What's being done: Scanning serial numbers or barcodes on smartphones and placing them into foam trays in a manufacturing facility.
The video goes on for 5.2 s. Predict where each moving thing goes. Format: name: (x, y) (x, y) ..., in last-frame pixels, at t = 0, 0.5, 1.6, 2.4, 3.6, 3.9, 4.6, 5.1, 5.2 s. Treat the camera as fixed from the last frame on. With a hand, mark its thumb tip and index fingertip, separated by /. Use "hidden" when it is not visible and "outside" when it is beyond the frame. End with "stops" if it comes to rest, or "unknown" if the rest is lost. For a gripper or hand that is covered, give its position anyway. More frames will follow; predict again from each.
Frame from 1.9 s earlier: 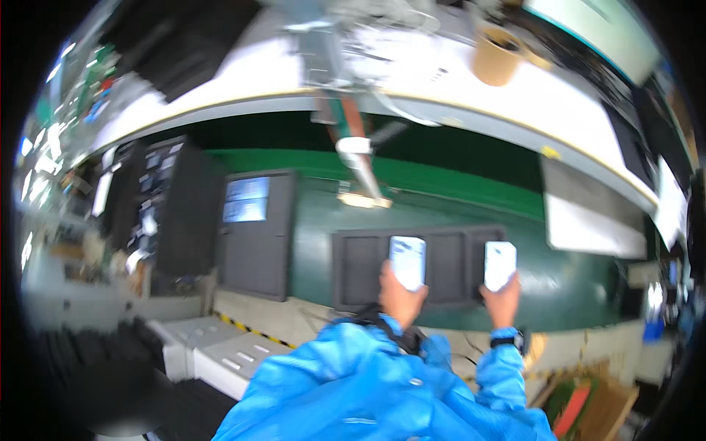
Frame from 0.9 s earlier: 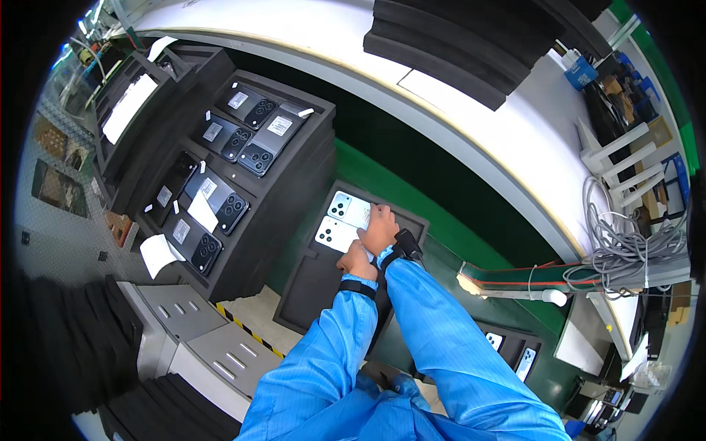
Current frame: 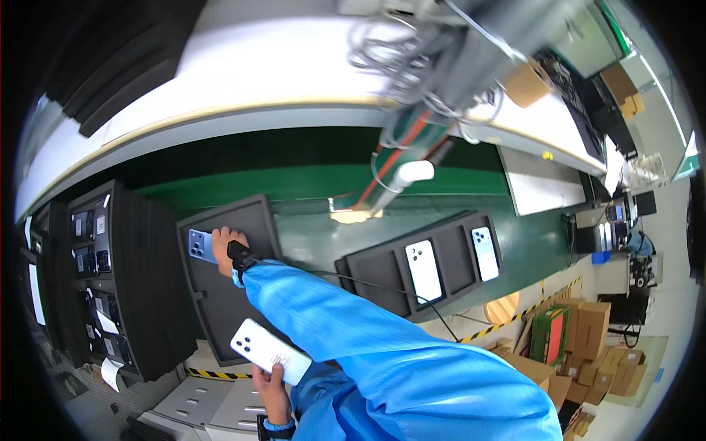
light blue smartphone: (270, 352) (393, 295) (383, 297) (383, 297) (383, 297) (383, 297) hidden hidden hidden
light blue smartphone: (210, 248) (466, 260) hidden (449, 258) (449, 258) (449, 258) hidden hidden hidden
large black foam tray: (234, 278) (234, 278) (240, 287) (83, 307) (62, 112) hidden (50, 140) stops
left hand: (277, 364)/(265, 351) (376, 305)/(372, 296) (284, 356)/(280, 354) outside/(137, 433) unknown
right hand: (223, 252)/(220, 237) (455, 266)/(461, 256) (417, 238)/(416, 221) (303, 337)/(288, 303) unknown

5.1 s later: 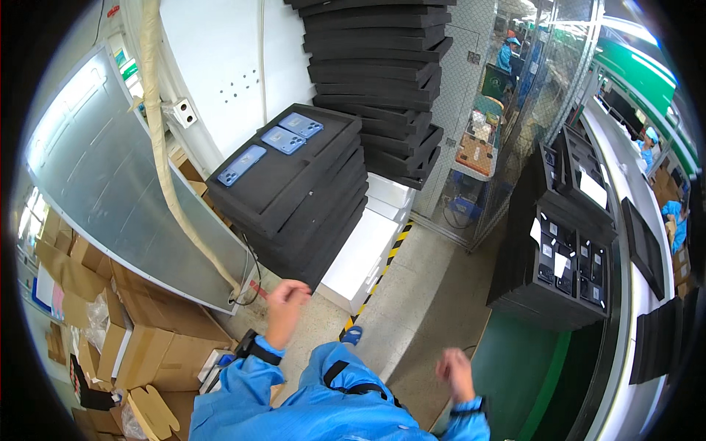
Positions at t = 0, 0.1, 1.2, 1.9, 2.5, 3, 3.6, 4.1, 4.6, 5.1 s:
large black foam tray: (285, 163) (285, 163) (304, 181) (408, 312) (495, 384) (543, 365) (550, 359) stops
light blue smartphone: (300, 125) (300, 125) (297, 133) (438, 254) (544, 363) (584, 354) (579, 350) outside outside outside
light blue smartphone: (282, 140) (282, 140) (289, 154) (401, 281) (516, 366) (562, 354) stops
light blue smartphone: (240, 164) (240, 164) (260, 200) (329, 297) (463, 349) (530, 333) (542, 329) (554, 354) outside outside
left hand: (303, 291)/(304, 288) (247, 267)/(246, 261) (260, 195)/(279, 203) (346, 264)/(362, 285) (485, 329)/(482, 353) (522, 337)/(536, 317) (533, 334)/(543, 322) (554, 347)/(559, 348) outside (520, 399)/(521, 397)
right hand: (449, 352)/(446, 359) (431, 288)/(424, 288) (350, 209)/(348, 207) (413, 377)/(420, 365) (462, 433)/(465, 425) (494, 407)/(490, 403) (564, 349)/(573, 357) outside outside outside

